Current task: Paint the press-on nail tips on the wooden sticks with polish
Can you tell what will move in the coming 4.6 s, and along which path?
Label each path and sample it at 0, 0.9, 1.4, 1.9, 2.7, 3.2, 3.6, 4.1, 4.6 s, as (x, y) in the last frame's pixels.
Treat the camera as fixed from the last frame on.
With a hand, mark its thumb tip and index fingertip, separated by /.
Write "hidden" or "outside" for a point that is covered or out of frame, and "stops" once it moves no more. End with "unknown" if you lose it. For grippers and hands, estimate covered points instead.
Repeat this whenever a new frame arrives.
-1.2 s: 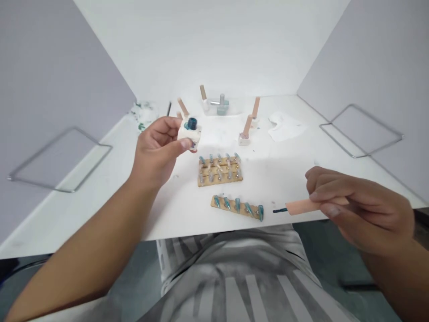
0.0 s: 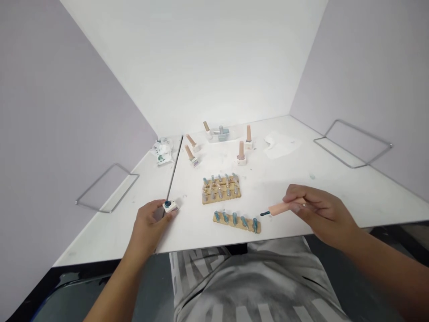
polish brush with peach cap: (282, 207) (277, 205) (268, 210) (263, 215) (261, 215) (258, 212) (265, 217) (255, 207) (258, 211)
wooden stick with five teal nail tips: (237, 222) (237, 222) (235, 222) (232, 219) (231, 217) (229, 216) stops
left hand: (176, 208)/(167, 201) (212, 227)/(214, 213) (216, 223)/(220, 213) (216, 227)/(216, 223) (217, 227)/(213, 225) (216, 228)/(212, 225) stops
right hand: (289, 204)/(284, 205) (288, 209)/(277, 200) (279, 216)/(270, 211) (270, 223)/(264, 218) (269, 220)/(265, 222) (265, 215)/(261, 219) (273, 223)/(268, 224) (262, 210)/(258, 213) (263, 215)/(260, 216)

